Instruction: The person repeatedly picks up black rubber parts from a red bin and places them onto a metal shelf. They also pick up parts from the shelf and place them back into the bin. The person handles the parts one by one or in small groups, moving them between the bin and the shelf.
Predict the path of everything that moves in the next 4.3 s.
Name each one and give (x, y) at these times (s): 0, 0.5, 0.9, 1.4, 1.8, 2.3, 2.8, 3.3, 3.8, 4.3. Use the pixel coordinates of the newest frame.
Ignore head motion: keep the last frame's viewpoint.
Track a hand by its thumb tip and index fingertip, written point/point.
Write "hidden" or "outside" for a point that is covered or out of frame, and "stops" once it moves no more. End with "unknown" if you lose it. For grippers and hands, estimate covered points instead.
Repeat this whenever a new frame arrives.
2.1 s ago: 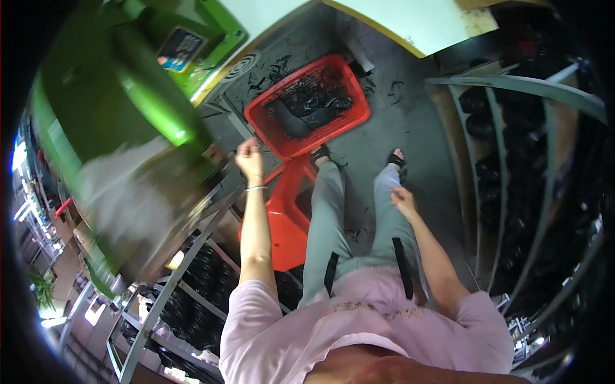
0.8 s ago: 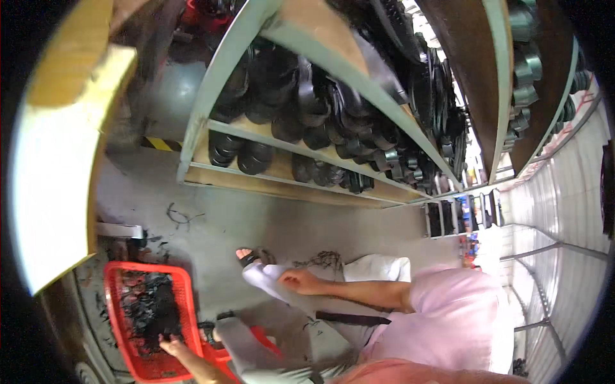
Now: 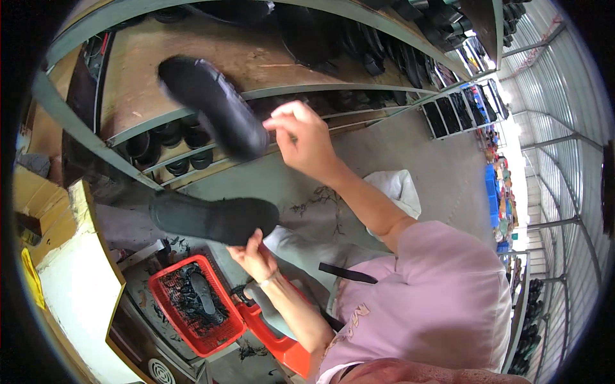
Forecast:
black rubber sole: (213, 219) (189, 151) (189, 141) (252, 218) (269, 202) hidden hidden hidden hidden hidden
black rubber sole: (211, 106) (172, 106) (153, 129) (220, 195) (298, 201) (251, 238) (258, 376) hidden hidden hidden
black rubber sole: hidden hidden hidden (381, 61) (361, 119) (254, 276) outside hidden hidden hidden
left hand: (258, 233)/(231, 221) (184, 158)/(179, 143) (176, 148)/(174, 140) (258, 242)/(210, 221) (305, 251)/(288, 225) (297, 300)/(275, 281) (323, 377)/(301, 374) unknown
right hand: (278, 131)/(273, 127) (239, 130)/(215, 102) (290, 96)/(279, 84) (379, 80)/(390, 79) (375, 168)/(388, 144) (322, 293)/(314, 292) (335, 365)/(331, 371) outside (262, 296)/(244, 288) (351, 74)/(364, 57)

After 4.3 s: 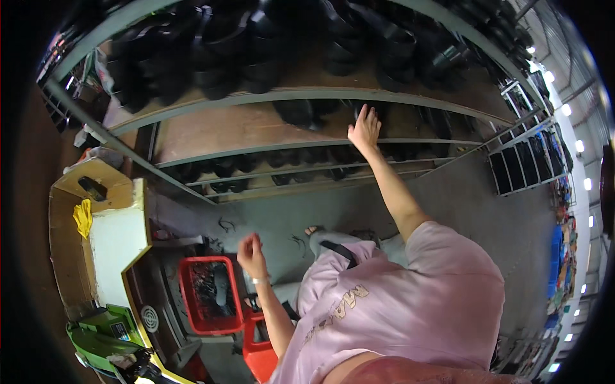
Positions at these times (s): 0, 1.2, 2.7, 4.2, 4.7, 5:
stack of black rubber soles: (370, 115) (361, 86) (423, 122) (437, 106) (436, 107) (442, 113)
pair of black rubber soles: (303, 113) (303, 113) (366, 116) hidden hidden hidden
left hand: (256, 238)/(255, 234) (223, 116)/(203, 118) (374, 149)/(362, 140) (415, 94)/(401, 81) (426, 96)/(409, 94) (426, 92)/(407, 88)
right hand: (352, 125)/(365, 107) (363, 92)/(376, 82) (427, 127)/(419, 124) (455, 123)/(448, 118) (456, 108)/(449, 108) (461, 115)/(454, 114)

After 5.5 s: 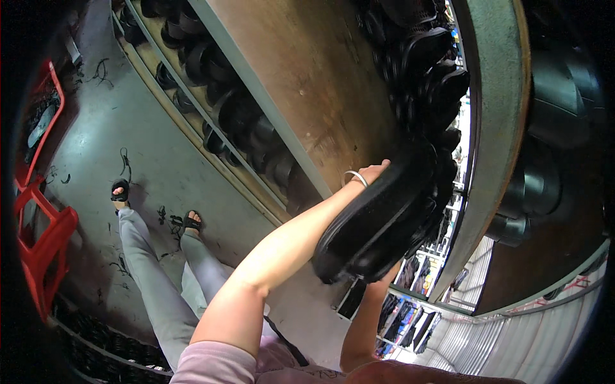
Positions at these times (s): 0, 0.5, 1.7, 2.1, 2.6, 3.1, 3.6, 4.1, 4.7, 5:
stack of black rubber soles: (384, 216) (367, 208) (375, 240) (397, 261) (398, 229) (390, 236) (395, 237) (395, 232) (396, 205) (389, 211)
left hand: (399, 174)/(388, 160) (368, 116)/(371, 122) (387, 99)/(370, 98) (384, 129)/(357, 116) (400, 162)/(378, 143) (397, 178)/(381, 157) (404, 179)/(381, 157) (403, 168)/(377, 163) (397, 145)/(376, 144) (396, 146)/(376, 148)
right hand: (399, 250)/(392, 237) (395, 234)/(387, 227) (384, 229)/(385, 221) (377, 225)/(395, 219) (398, 247)/(388, 244) (393, 262)/(396, 261) (380, 294)/(375, 298) (409, 244)/(419, 244) (383, 294)/(387, 286) (411, 252)/(410, 251)

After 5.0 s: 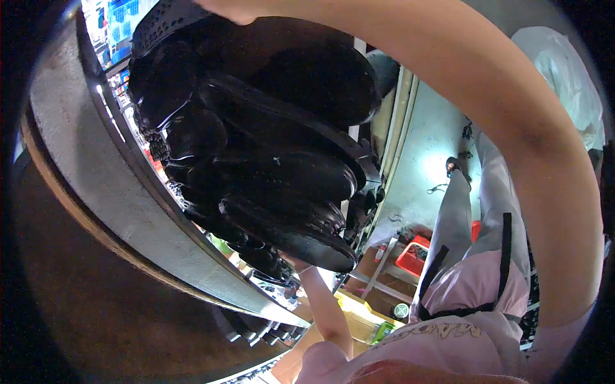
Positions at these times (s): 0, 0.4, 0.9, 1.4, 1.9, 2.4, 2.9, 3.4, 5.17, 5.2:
red plastic stool: (476, 230) (476, 230) (476, 230) (476, 230) (476, 230) (476, 230) (476, 230) (474, 293) (439, 288) (441, 288)
stack of black rubber soles: (283, 206) (285, 208) (298, 218) (311, 224) (310, 233) (310, 233) hidden hidden hidden hidden
perforated black rubber sole: (168, 21) (153, 29) hidden hidden hidden hidden hidden hidden hidden hidden
left hand: (277, 242)/(285, 227) (277, 244)/(285, 229) (277, 238)/(283, 219) (284, 231)/(285, 210) (364, 271)/(359, 265) (484, 304)/(485, 300) (482, 282)/(485, 280) (474, 291)/(485, 289) (434, 337)/(442, 337) (435, 337)/(443, 338)
right hand: (201, 6)/outside (215, 36)/(219, 30) (344, 182)/(303, 171) (290, 138)/(263, 81) (314, 122)/(300, 70) (510, 189)/(511, 179) (418, 243)/(419, 238) (385, 265)/(386, 261) (433, 278)/(432, 274) (438, 280)/(438, 275)

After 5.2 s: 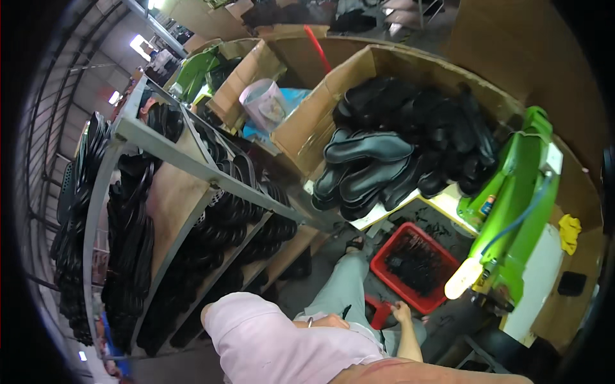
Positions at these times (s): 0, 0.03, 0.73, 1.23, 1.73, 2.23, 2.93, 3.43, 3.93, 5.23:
red plastic stool: (379, 312) (374, 315) (376, 310) (387, 305) (387, 305) (370, 304) (383, 301) (392, 301) (393, 302) (389, 305)
black rubber sole: (368, 148) (368, 148) (368, 148) (368, 148) (368, 148) (368, 148) (368, 148) (368, 148) (361, 144) (432, 292)
left hand: (343, 333)/(326, 329) (340, 334)/(323, 331) (339, 310)/(338, 309) (347, 298)/(350, 295) (337, 318)/(337, 318) (338, 313)/(336, 315) (376, 230)/(357, 217) (379, 224)/(366, 211) (320, 167)/(331, 150) (446, 297)/(446, 288)
right hand: (391, 312)/(395, 309) (384, 309)/(387, 306) (361, 320)/(363, 318) (392, 337)/(392, 331) (390, 347)/(387, 349) (361, 310)/(364, 312) (372, 290)/(383, 295) (384, 293)/(393, 295) (387, 294)/(391, 297) (398, 311)/(406, 300)

